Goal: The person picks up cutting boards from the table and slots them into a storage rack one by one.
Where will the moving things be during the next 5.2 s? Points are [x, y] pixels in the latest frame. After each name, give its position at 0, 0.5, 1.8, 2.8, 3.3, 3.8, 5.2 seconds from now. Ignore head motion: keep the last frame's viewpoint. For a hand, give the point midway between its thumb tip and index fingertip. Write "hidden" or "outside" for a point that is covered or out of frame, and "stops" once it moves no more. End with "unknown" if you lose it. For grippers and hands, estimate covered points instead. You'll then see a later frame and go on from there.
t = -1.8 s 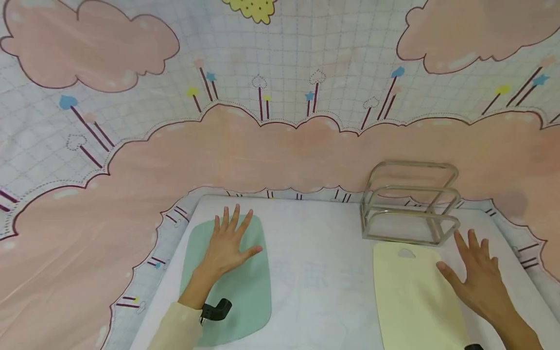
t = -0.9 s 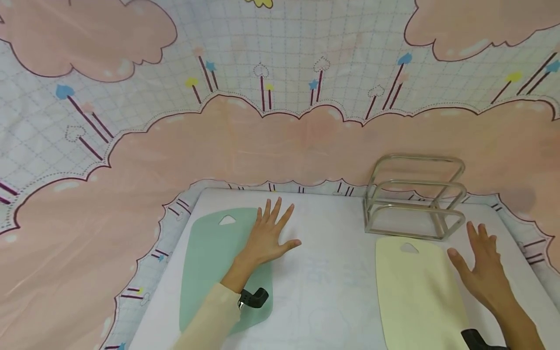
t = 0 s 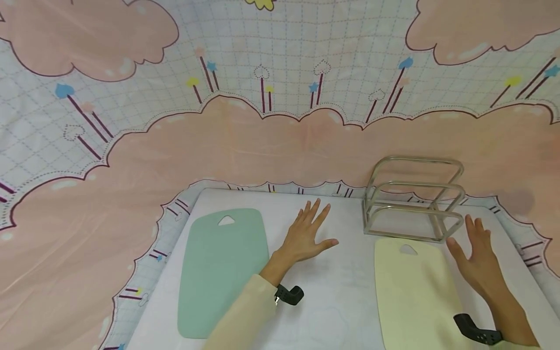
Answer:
metal wire rack: [412, 198] [412, 198] [413, 199] [402, 198] [394, 198] [387, 198] [367, 199]
left hand: [327, 222] [347, 219] [375, 221] [369, 220] [361, 221] [354, 222] [339, 227]

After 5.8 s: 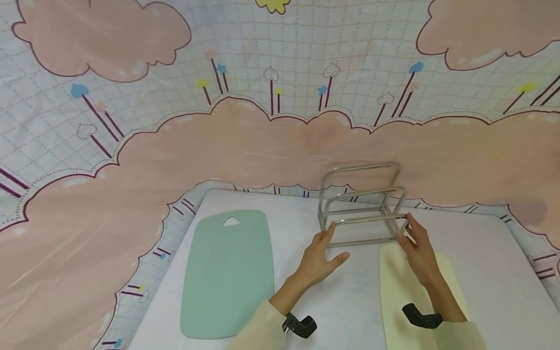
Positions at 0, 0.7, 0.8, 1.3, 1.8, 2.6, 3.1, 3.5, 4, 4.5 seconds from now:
metal wire rack: [362, 204] [351, 209] [349, 210] [343, 214] [340, 217] [332, 221] stops
left hand: [335, 236] [323, 243] [321, 243] [312, 247] [304, 249] [291, 249] [289, 248] [281, 248] [232, 258] [207, 263]
right hand: [397, 223] [385, 229] [383, 230] [375, 237] [371, 246] [361, 255] [358, 256] [359, 259] [306, 276] [275, 277]

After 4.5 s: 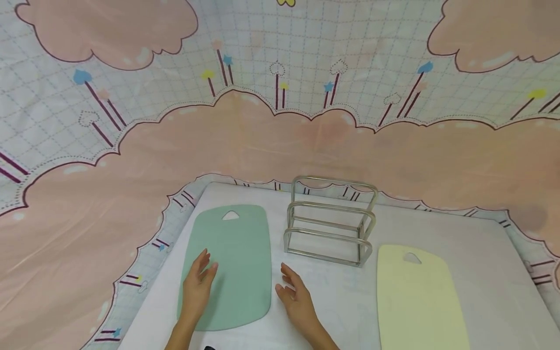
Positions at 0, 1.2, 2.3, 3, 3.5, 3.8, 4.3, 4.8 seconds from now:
green cutting board: [226, 266] [228, 268] [229, 267] [230, 264] [229, 255] [229, 248] [227, 237] [221, 229]
left hand: [206, 256] [190, 260] [182, 253] [181, 249] [177, 243] [178, 236] [175, 229] [170, 227]
right hand: [273, 273] [262, 275] [263, 262] [264, 257] [265, 249] [267, 244] [268, 237] [264, 233]

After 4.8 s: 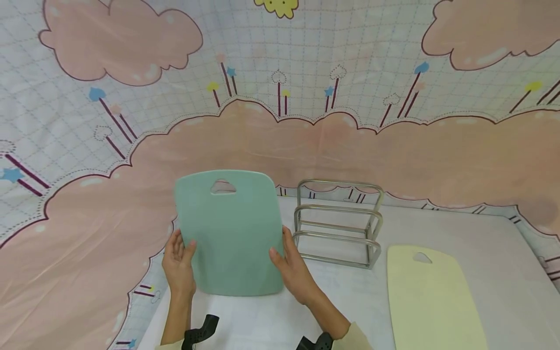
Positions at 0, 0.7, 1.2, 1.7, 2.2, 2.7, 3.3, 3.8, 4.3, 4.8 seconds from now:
green cutting board: [231, 233] [227, 230] [227, 228] [224, 232] [221, 231] [221, 217] [231, 197] [246, 191] [259, 190] [267, 188]
left hand: [181, 234] [176, 232] [175, 231] [172, 238] [170, 243] [173, 233] [184, 213] [199, 203] [211, 199] [220, 196]
right hand: [272, 236] [271, 231] [270, 235] [270, 238] [268, 227] [271, 206] [283, 184] [295, 182] [305, 184] [312, 182]

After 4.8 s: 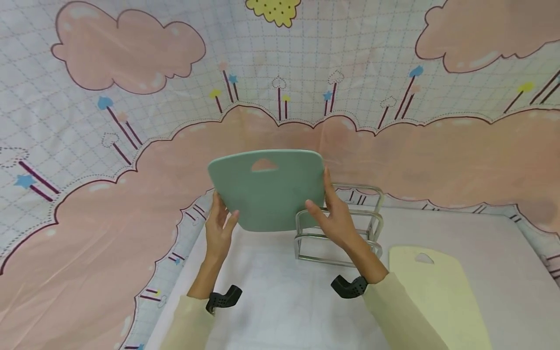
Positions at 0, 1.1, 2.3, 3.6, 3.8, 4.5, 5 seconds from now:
green cutting board: [269, 191] [291, 188] [307, 186] [324, 188] [328, 189] [336, 189] [341, 189]
left hand: [223, 198] [241, 194] [256, 193] [271, 193] [274, 193] [281, 193] [286, 191]
right hand: [312, 184] [335, 182] [351, 180] [370, 183] [375, 182] [382, 183] [387, 186]

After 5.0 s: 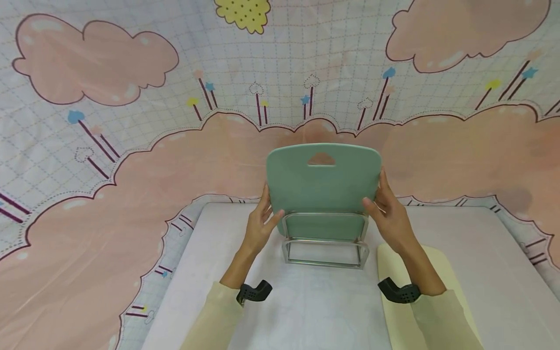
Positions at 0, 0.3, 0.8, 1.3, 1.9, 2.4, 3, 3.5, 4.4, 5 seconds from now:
left hand: [268, 196] [270, 196] [274, 197] [274, 194] [275, 188] [276, 184] [275, 184] [275, 189] [325, 244] [356, 266]
right hand: [367, 186] [369, 186] [373, 188] [372, 184] [368, 181] [366, 181] [367, 179] [373, 183] [417, 232] [447, 277]

